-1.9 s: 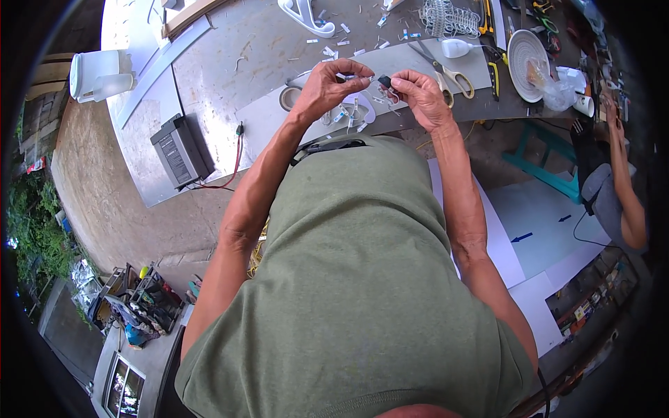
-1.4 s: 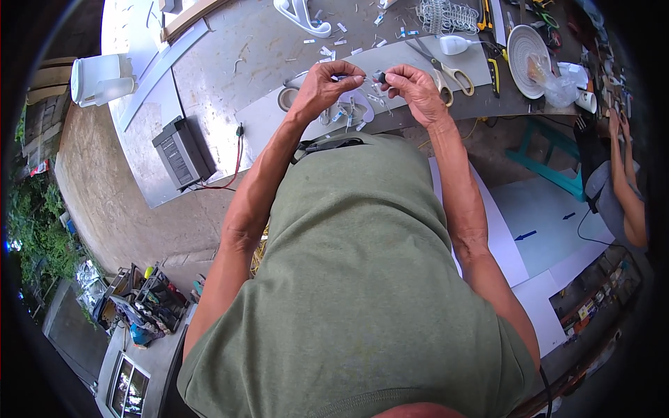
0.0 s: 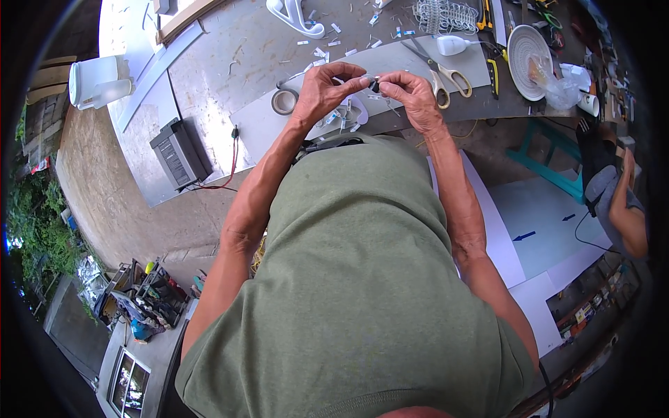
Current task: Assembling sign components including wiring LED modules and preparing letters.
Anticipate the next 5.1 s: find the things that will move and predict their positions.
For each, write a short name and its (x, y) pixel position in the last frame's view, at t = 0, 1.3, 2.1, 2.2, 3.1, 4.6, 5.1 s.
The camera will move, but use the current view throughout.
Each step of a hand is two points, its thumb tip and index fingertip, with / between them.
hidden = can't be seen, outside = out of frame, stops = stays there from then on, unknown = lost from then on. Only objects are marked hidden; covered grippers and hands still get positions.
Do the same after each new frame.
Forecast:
white wired LED module string: (345, 111) (377, 113) (384, 123) (384, 123) (369, 125) (364, 119) (366, 120)
small piece of black electrical tape: (375, 86) (407, 89) (404, 112) (403, 112) (393, 112) hidden hidden
left hand: (366, 83)/(362, 75) (394, 97)/(392, 96) (397, 115)/(396, 96) (396, 115)/(395, 97) (386, 113)/(387, 103) (385, 111)/(382, 91) (379, 109)/(379, 98)
right hand: (382, 86)/(378, 82) (416, 88)/(412, 87) (411, 113)/(405, 110) (409, 114)/(404, 110) (400, 108)/(395, 109) (388, 104)/(391, 102) (390, 106)/(392, 103)

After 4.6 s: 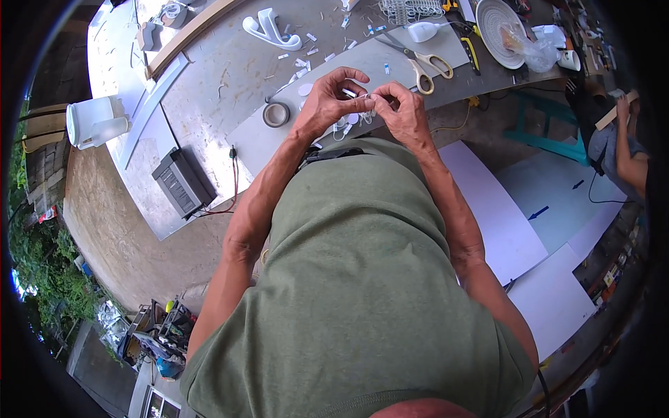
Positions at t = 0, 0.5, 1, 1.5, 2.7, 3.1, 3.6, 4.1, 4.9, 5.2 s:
white wired LED module string: (353, 117) (355, 118) (354, 118) (356, 117) (362, 131) stops
small piece of black electrical tape: hidden hidden hidden (373, 100) (366, 119) stops
left hand: (371, 105)/(365, 88) (366, 105)/(363, 95) (361, 105)/(361, 100) (357, 107)/(356, 105) (359, 117)/(358, 114) stops
right hand: (374, 98)/(376, 97) (376, 100)/(377, 97) (375, 100)/(376, 99) (376, 96)/(375, 95) (369, 120)/(368, 113) (367, 121)/(365, 116) (370, 119)/(371, 118) stops

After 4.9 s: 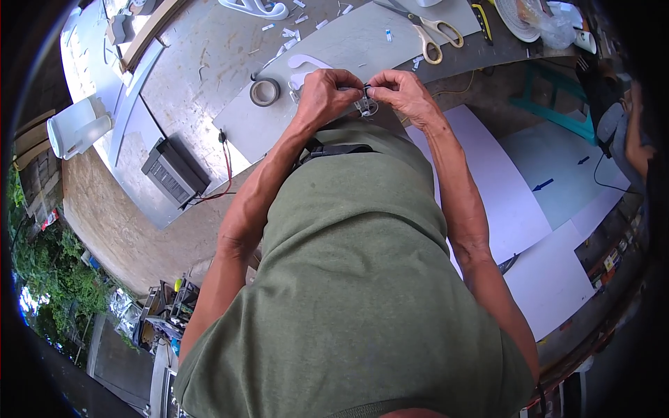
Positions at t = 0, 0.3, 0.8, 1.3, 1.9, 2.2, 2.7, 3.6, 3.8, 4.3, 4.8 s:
right hand: (370, 92)/(369, 89) (371, 95)/(370, 91) (371, 95)/(369, 87) (369, 95)/(371, 92) (368, 90)/(369, 90) (369, 92)/(369, 88) (370, 93)/(369, 90) (376, 89)/(373, 91) (373, 88)/(371, 88) (374, 85)/(372, 84) (377, 81)/(375, 79)

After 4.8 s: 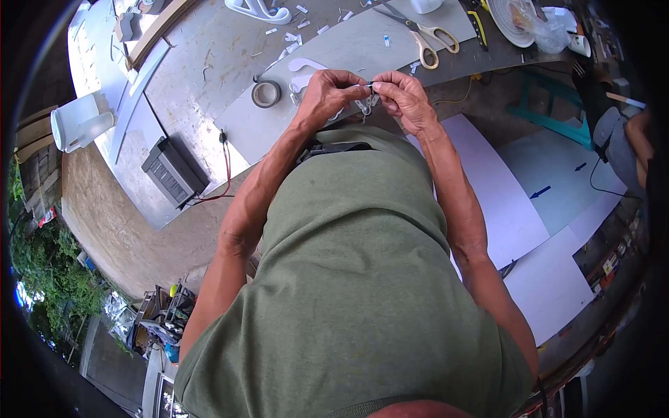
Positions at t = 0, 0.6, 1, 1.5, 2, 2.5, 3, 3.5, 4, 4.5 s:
right hand: (376, 85)/(374, 83) (376, 83)/(370, 81) (372, 88)/(368, 83) (371, 79)/(368, 86) (368, 88)/(370, 93) (370, 96)/(373, 94) (375, 100)/(369, 86) (372, 102)/(366, 89) (373, 94)/(371, 85) (370, 91)/(372, 90)

